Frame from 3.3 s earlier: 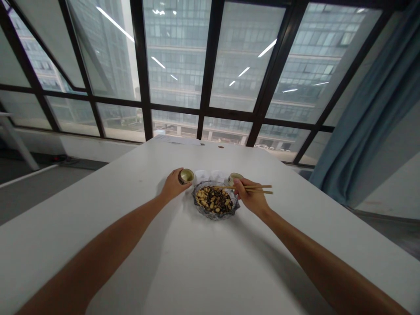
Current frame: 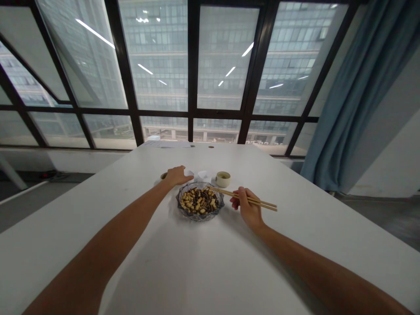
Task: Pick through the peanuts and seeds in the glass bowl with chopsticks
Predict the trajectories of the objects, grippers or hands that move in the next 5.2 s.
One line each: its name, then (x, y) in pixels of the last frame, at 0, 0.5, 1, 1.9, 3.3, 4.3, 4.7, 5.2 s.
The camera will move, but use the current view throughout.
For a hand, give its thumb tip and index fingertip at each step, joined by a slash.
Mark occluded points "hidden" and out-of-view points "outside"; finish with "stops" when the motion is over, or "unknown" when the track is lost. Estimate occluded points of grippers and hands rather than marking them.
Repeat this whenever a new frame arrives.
pair of wooden chopsticks: (244, 198) (251, 190) (250, 186) (231, 184) (223, 192) (237, 178) (236, 180) (235, 193)
left hand: (193, 177)/(186, 168) (206, 180)/(208, 164) (209, 181)/(212, 164) (196, 179)/(197, 175) (183, 190)/(182, 192) (172, 180)/(169, 173) (174, 183)/(164, 170) (172, 187)/(170, 171)
right hand: (240, 187)/(233, 195) (251, 179)/(243, 187) (244, 175)/(238, 184) (216, 176)/(220, 192) (208, 186)/(214, 198) (229, 165)/(230, 179) (226, 170)/(227, 182) (215, 185)/(223, 197)

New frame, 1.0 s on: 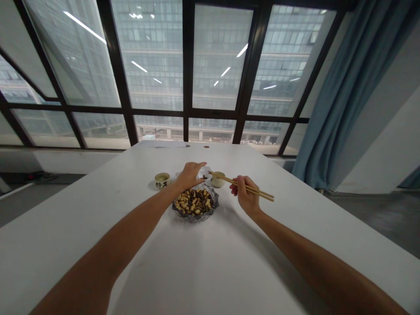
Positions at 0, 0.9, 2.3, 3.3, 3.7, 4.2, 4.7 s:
pair of wooden chopsticks: (243, 186) (225, 183) (216, 192) (230, 178) (230, 180) (228, 192) (226, 186)
left hand: (204, 181)/(206, 164) (190, 179)/(191, 175) (177, 190)/(177, 192) (166, 180)/(163, 173) (168, 183)/(158, 170) (167, 187)/(164, 171) (169, 184)/(160, 171)
right hand: (237, 175)/(232, 183) (210, 176)/(214, 192) (202, 187)/(208, 197) (223, 165)/(224, 179) (220, 170)/(221, 182) (209, 185)/(217, 196) (213, 178)/(218, 192)

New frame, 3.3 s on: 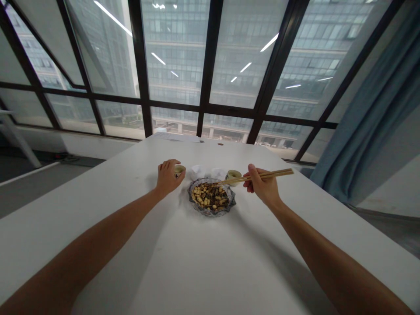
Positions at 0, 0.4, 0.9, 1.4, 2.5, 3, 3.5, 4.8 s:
pair of wooden chopsticks: (253, 178) (253, 180) (252, 192) (249, 185) (261, 198) (261, 198) (242, 149) (230, 175)
left hand: (183, 173)/(180, 166) (184, 176)/(174, 162) (182, 179)/(181, 164) (185, 177)/(176, 163) (198, 173)/(201, 158) (199, 173)/(201, 159) (202, 176)/(199, 164) (195, 185)/(183, 190)
right hand: (248, 164)/(245, 178) (244, 168)/(241, 181) (232, 182)/(237, 195) (236, 176)/(239, 190) (263, 186)/(252, 195) (264, 185)/(252, 194) (245, 133)/(240, 149) (219, 178)/(227, 174)

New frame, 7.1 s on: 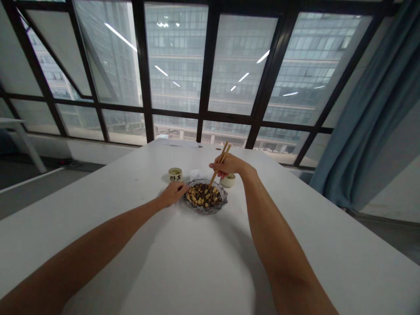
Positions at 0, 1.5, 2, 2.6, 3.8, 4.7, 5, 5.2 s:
pair of wooden chopsticks: (219, 165) (222, 164) (220, 165) (228, 156) (231, 158) (246, 152) (251, 151) (251, 152)
left hand: (189, 186)/(181, 194) (181, 178)/(171, 168) (182, 180)/(173, 170) (182, 182)/(176, 168) (199, 179)/(195, 164) (196, 175)/(191, 164) (204, 175)/(198, 165) (213, 178)/(209, 166)
right hand: (209, 167)/(216, 172) (210, 164)/(219, 171) (209, 168)/(218, 171) (216, 157)/(225, 163) (219, 159)/(228, 164) (232, 147)/(240, 157) (238, 147)/(244, 156) (238, 150)/(245, 156)

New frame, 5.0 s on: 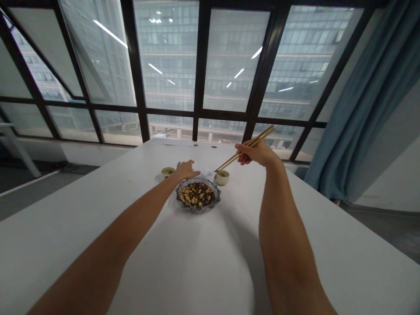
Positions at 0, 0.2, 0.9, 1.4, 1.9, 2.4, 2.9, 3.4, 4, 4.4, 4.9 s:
pair of wooden chopsticks: (244, 149) (245, 149) (235, 149) (235, 156) (232, 160) (223, 164) (215, 164) (208, 169) (215, 158) (213, 162) (227, 154)
left hand: (199, 173)/(194, 164) (209, 177)/(205, 165) (210, 176)/(212, 161) (205, 175)/(202, 166) (192, 175)/(194, 166) (188, 180)/(188, 175) (181, 184)/(183, 184) (182, 184)/(179, 188) (183, 183)/(178, 190) (182, 184)/(178, 190) (173, 175)/(163, 164)
right hand: (231, 145)/(238, 154) (232, 147)/(239, 154) (222, 146)/(229, 154) (226, 152)/(232, 159) (224, 161)/(229, 166) (212, 162)/(221, 169) (202, 165)/(211, 171) (195, 172)/(206, 175) (203, 161)/(211, 167) (200, 165)/(209, 169) (214, 149)/(221, 158)

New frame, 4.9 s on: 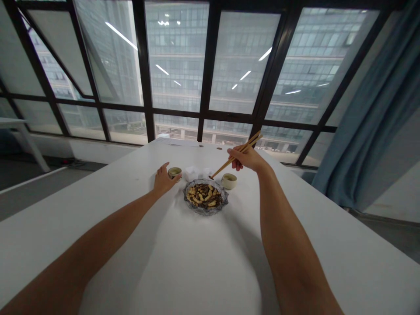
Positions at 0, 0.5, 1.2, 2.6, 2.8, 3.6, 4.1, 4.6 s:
pair of wooden chopsticks: (236, 155) (237, 155) (238, 152) (230, 162) (229, 164) (244, 151) (245, 152) (234, 156)
small white cup: (206, 173) (206, 173) (206, 173) (206, 173) (206, 173) (206, 173) (213, 167) (215, 169)
left hand: (180, 175)/(170, 164) (181, 177)/(172, 168) (179, 178)/(174, 165) (196, 174)/(193, 162) (194, 176)/(195, 161) (202, 173)/(199, 162) (209, 175)/(215, 161) (214, 176)/(217, 163)
right hand: (224, 150)/(230, 159) (224, 150)/(230, 159) (226, 144)/(231, 156) (218, 161)/(227, 168) (217, 162)/(228, 168) (231, 146)/(237, 155) (233, 148)/(239, 156) (224, 153)/(231, 161)

